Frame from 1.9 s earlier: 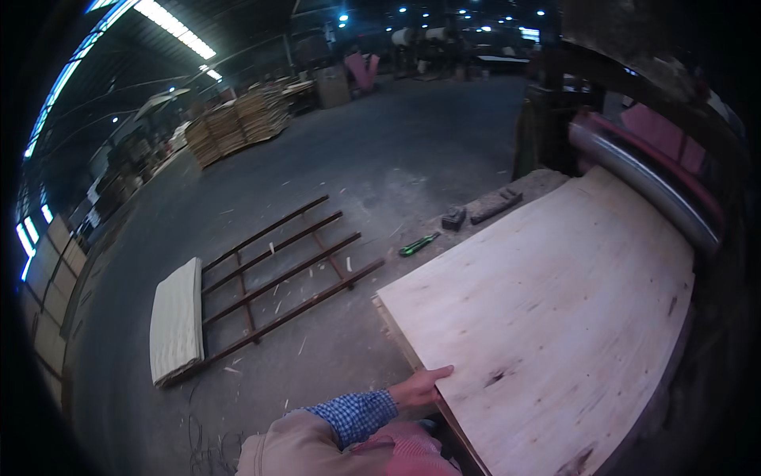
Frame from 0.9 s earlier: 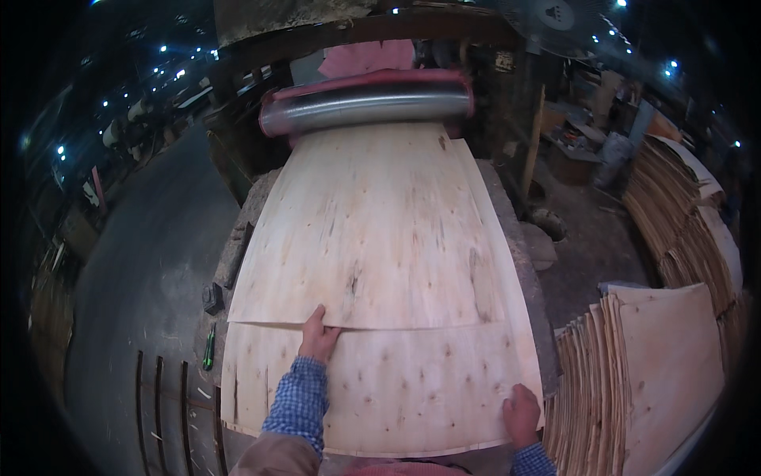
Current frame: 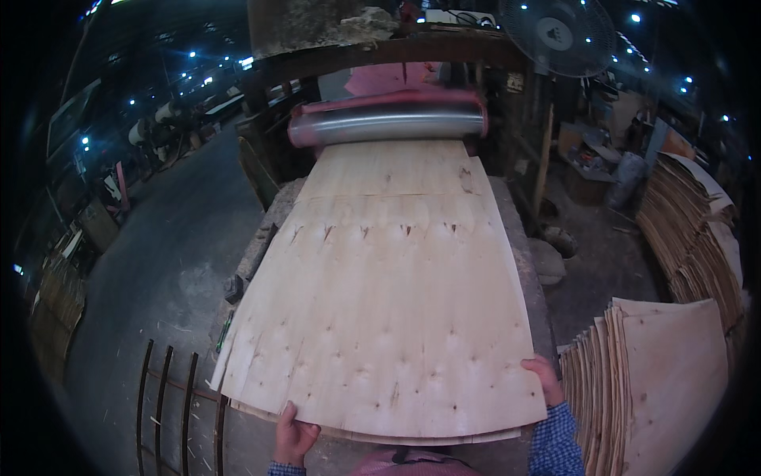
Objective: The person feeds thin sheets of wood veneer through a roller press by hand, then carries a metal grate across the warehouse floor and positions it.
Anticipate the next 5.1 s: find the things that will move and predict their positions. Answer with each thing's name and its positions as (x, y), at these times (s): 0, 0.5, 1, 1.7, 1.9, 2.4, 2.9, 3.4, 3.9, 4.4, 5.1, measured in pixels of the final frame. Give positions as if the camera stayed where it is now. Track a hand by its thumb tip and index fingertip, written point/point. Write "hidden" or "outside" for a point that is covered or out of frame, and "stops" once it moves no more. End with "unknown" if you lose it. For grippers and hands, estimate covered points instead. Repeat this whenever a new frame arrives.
veneer sheet with a row of knots: (380, 286) (385, 273) (388, 229) (400, 182) (400, 182) (400, 182) (400, 182) hidden hidden hidden hidden
wavy veneer sheet with grey stripes: hidden hidden (389, 405) (391, 338) (384, 313) (385, 297) (383, 287) (368, 291) stops
left hand: (285, 405)/(302, 395) (302, 428)/(310, 416) (320, 340)/(326, 335) (308, 387)/(329, 388) (315, 446)/(340, 450) (291, 415)/(304, 406) (310, 416)/(327, 412) (306, 433)/(313, 434) (308, 421)/(337, 417) (303, 424)/(321, 420) outside/(312, 475)
right hand: (521, 363)/(512, 352) (531, 369)/(519, 358) (507, 384)/(510, 375) (501, 383)/(500, 377) (498, 361)/(487, 349) (512, 380)/(502, 371) (514, 377)/(509, 372) (516, 385)/(517, 390) (518, 374)/(523, 375) (491, 374)/(501, 352) (315, 436)/(306, 418)

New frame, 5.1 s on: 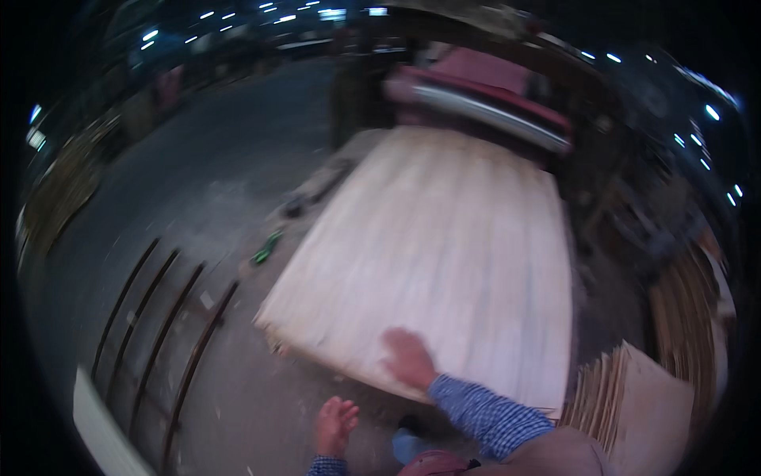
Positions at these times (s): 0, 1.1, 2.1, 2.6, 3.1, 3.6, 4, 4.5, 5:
pale speckled veneer sheet: (101, 434) (101, 434) (113, 397) (110, 392) (95, 383) (165, 408) (155, 423) (147, 422) (110, 406)
left hand: (337, 406)/(345, 404) outside (137, 446)/(146, 449) (137, 444)/(146, 447) (126, 438)/(133, 435) (141, 467)/(145, 470) (142, 468)/(148, 470) (136, 463)/(140, 465) (117, 453)/(120, 455)
right hand: (385, 365)/(387, 343) (164, 399)/(170, 395) (142, 407)/(148, 404) (126, 405)/(131, 401) (114, 406)/(118, 405) (153, 401)/(157, 399) (147, 379)/(157, 379) (156, 385)/(160, 383) (139, 395)/(145, 395)

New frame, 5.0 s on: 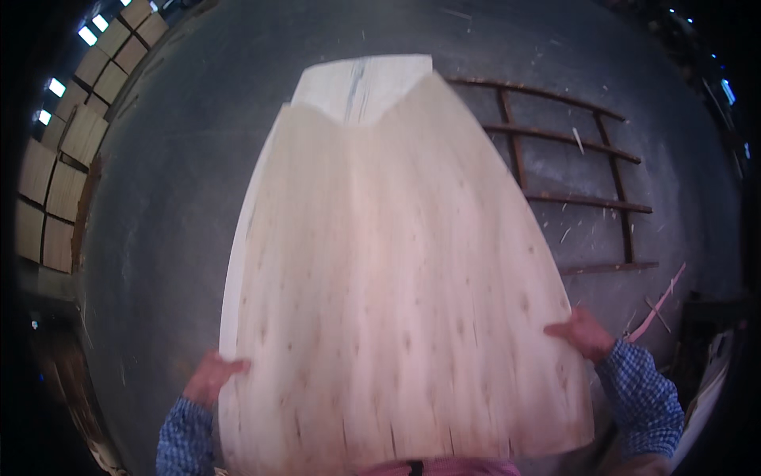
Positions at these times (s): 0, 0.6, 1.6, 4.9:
pale speckled veneer sheet: (386, 268) (519, 318) (694, 326) (707, 372)
left hand: (254, 365)/(258, 358) (352, 368)/(343, 359) (664, 280)/(662, 275) (679, 372)/(680, 365)
right hand: (546, 328)/(543, 325) (578, 360)/(573, 354) (663, 399)/(663, 396) (671, 437)/(671, 433)

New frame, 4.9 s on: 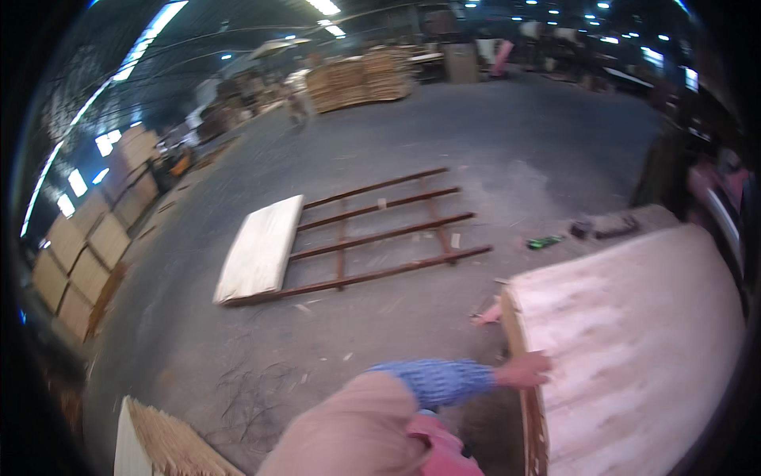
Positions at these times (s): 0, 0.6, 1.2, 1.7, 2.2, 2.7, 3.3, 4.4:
pale speckled veneer sheet: (630, 339) (693, 389) (684, 370) (694, 389) hidden hidden (711, 328) (736, 297)
smooth pale veneer sheet with a grey streak: hidden hidden hidden hidden hidden hidden (568, 417) (671, 375)
left hand: (542, 381)/(546, 368) (524, 334)/(539, 344) (525, 341)/(537, 350) (523, 337)/(535, 346) (523, 334)/(535, 342) (519, 342)/(529, 346) (598, 311)/(603, 313) (508, 376)/(511, 392)

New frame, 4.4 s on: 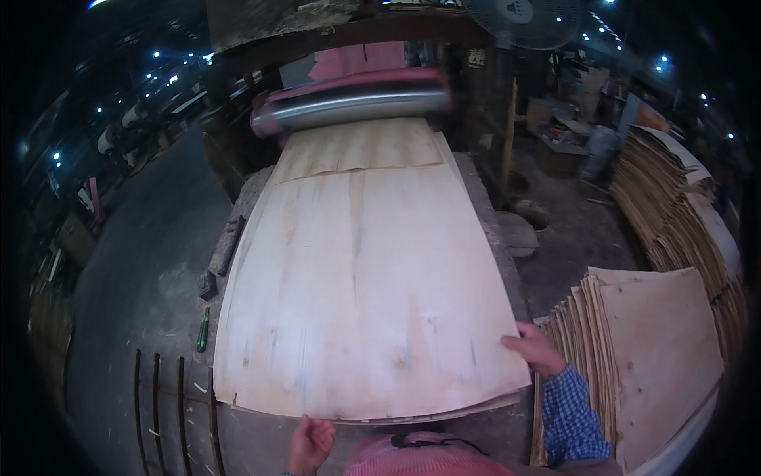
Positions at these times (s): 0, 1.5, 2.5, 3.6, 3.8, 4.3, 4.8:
smooth pale veneer sheet with a grey streak: (363, 274) (356, 196) (367, 136) hidden hidden hidden hidden
veneer sheet with brown blotches: hidden (384, 334) (361, 264) (396, 189) (358, 189) (395, 142) (395, 142)
pale rippled veneer sheet: hidden hidden hidden (409, 350) (414, 315) (386, 272) (378, 271)
left hand: (306, 419)/(324, 419) (317, 256)/(324, 257) (268, 384)/(283, 368) (331, 280)/(321, 267) (302, 268)/(303, 263) (286, 415)/(315, 413) (282, 403)/(290, 391)
right hand: (507, 337)/(502, 328) (491, 373)/(506, 356) (512, 326)/(501, 318) (495, 370)/(508, 355) (484, 367)/(497, 355) (465, 322)/(455, 314) (491, 356)/(484, 342)

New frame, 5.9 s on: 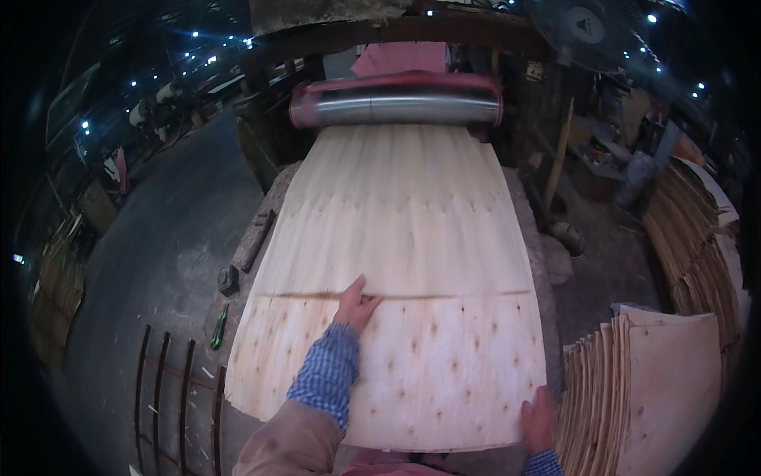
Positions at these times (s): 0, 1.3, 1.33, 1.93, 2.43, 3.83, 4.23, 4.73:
pale rippled veneer sheet: (395, 202) (444, 138) (444, 138) hidden hidden hidden hidden hidden
veneer sheet with tan streaks and small knots: (404, 363) (432, 289) (428, 288) (402, 230) (379, 208) hidden hidden hidden
veneer sheet with a notched edge: hidden hidden hidden (412, 397) (412, 397) (394, 261) (404, 220) (428, 183)
left hand: (366, 278)/(376, 277) (326, 411)/(341, 399) (331, 413)/(341, 401) (350, 319)/(357, 317) (383, 328)/(390, 333) (314, 366)/(319, 358) (338, 289)/(344, 289) (328, 391)/(345, 388)
right hand: (529, 408)/(543, 390) (570, 367)/(562, 356) (565, 374)/(556, 361) (536, 380)/(542, 368) (539, 375)/(550, 365) (555, 342)/(539, 335) (519, 404)/(531, 389) (536, 381)/(532, 376)

